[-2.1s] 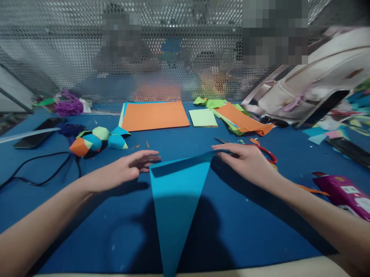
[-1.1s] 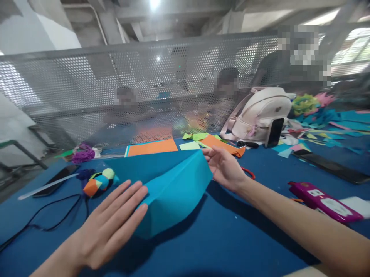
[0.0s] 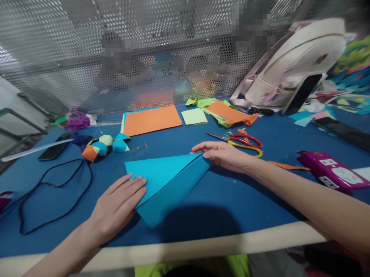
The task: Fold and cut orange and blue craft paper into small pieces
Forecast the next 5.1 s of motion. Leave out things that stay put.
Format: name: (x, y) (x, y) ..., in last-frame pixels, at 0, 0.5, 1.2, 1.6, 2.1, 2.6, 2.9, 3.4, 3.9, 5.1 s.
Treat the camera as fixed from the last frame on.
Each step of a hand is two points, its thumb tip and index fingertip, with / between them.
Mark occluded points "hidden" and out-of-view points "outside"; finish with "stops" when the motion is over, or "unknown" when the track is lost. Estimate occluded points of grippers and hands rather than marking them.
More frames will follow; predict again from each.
folded blue paper sheet: (163, 183) (143, 164) (170, 185) (167, 186) (164, 190) (162, 191) (161, 190) (162, 185) (160, 184) (170, 194)
left hand: (131, 201)/(148, 189) (132, 211)/(156, 202) (148, 219)/(172, 219) (142, 217)/(171, 223) (147, 223)/(163, 226) (160, 231)/(163, 223) (161, 229)/(165, 226) (170, 217)/(173, 221) (183, 223)/(180, 206) (171, 180)/(170, 172)
right hand: (202, 159)/(192, 152) (194, 148)/(185, 142) (214, 168)/(201, 174) (216, 173)/(206, 178) (204, 185)/(193, 187) (203, 188)/(194, 187) (203, 189)/(194, 187) (190, 214)/(181, 201) (186, 225)/(179, 202) (193, 209)/(186, 194)

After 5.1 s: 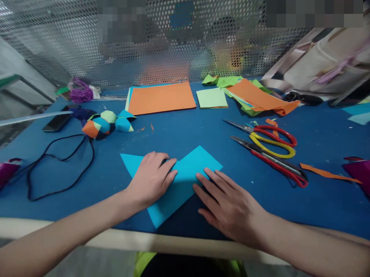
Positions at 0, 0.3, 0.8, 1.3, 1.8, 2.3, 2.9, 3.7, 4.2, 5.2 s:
folded blue paper sheet: (173, 185) (173, 184) (168, 181) (166, 180) (164, 179) (164, 177) (164, 177) (165, 177) (165, 176) (173, 174)
left hand: (176, 169)/(176, 160) (189, 165)/(187, 164) (191, 163)/(187, 165) (197, 167)/(199, 163) (207, 168)/(214, 168) (209, 167)/(215, 167) (210, 168)/(216, 169) (211, 169)/(216, 170) (210, 169)/(217, 165) (196, 196)/(207, 198)
right hand: (199, 205)/(192, 187) (199, 205)/(192, 187) (219, 175)/(208, 169) (229, 156)/(210, 158) (231, 156)/(209, 159) (228, 156)/(208, 160) (228, 157)/(208, 159) (215, 166)/(209, 159) (222, 161)/(209, 159) (216, 165)/(210, 158)

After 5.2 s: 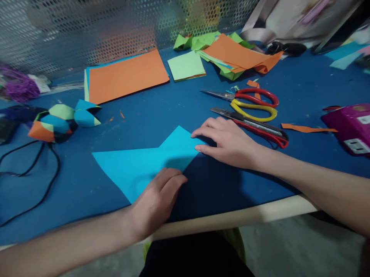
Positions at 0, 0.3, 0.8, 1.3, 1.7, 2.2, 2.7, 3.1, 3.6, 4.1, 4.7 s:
folded blue paper sheet: (150, 165) (151, 165) (152, 168) (150, 168) (150, 168) (147, 170) (150, 169) (153, 172) (146, 170) (154, 172) (154, 171)
left hand: (177, 182)/(189, 182) (147, 196)/(157, 196) (153, 189)/(163, 188) (151, 204)/(161, 201) (152, 211)/(162, 200) (153, 214)/(164, 205) (139, 229)/(150, 235) (143, 257)/(152, 240) (150, 210)/(164, 193) (169, 193)/(171, 156) (130, 149)/(133, 129)
right hand: (195, 145)/(190, 138) (196, 145)/(191, 138) (195, 151)/(192, 140) (195, 149)/(192, 139) (194, 150)/(191, 140) (189, 233)/(166, 196) (185, 227)/(163, 199) (183, 235)/(159, 204) (179, 252)/(163, 207) (179, 248)/(158, 209) (183, 235)/(158, 208)

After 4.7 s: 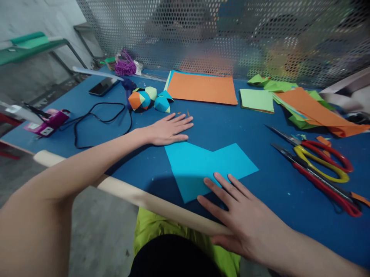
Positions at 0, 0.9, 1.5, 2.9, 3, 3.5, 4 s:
folded blue paper sheet: (201, 165) (202, 164) (220, 114) (227, 159) (218, 161) stops
red and black utility knife: (319, 178) (319, 178) (319, 178) (319, 178) (319, 178) (319, 178) (305, 167)
left hand: (187, 138)/(193, 124) (196, 157)/(199, 142) (205, 125)/(188, 120) (193, 135)/(194, 136) (193, 141)/(193, 140) (209, 162)/(203, 152) (242, 155)/(225, 150)
right hand: (209, 236)/(195, 198) (253, 173)/(240, 155) (271, 141)/(244, 143) (275, 177)/(261, 175) (259, 171)/(246, 170) (332, 161)/(314, 151) (317, 178)/(305, 164)

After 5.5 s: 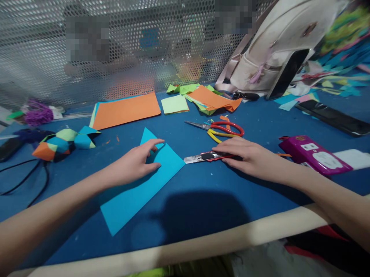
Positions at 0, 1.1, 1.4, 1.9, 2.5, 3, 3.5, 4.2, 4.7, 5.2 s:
red and black utility knife: (213, 156) (211, 158) (211, 158) (210, 159) (210, 161) (208, 164) (205, 167) (197, 171) (195, 175) (193, 178)
right hand: (223, 156)/(210, 154) (224, 159)/(210, 155) (223, 160)/(210, 156) (222, 160)/(209, 157) (222, 164)/(208, 159) (221, 165)/(207, 161) (220, 169)/(205, 165) (214, 173)/(199, 168) (212, 177)/(196, 171) (211, 180)/(194, 174)

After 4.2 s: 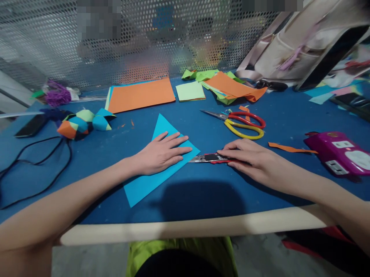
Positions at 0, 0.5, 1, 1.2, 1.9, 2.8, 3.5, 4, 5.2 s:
red and black utility knife: (216, 158) (213, 161) (211, 163) (210, 165) (206, 167) (200, 171) (196, 175) (194, 178) (188, 180)
right hand: (231, 161)/(215, 156) (229, 165)/(212, 159) (228, 168)/(209, 162) (226, 169)/(208, 162) (222, 171)/(206, 165) (216, 175)/(200, 169) (212, 180)/(196, 173) (210, 181)/(193, 175) (205, 186)/(190, 179)

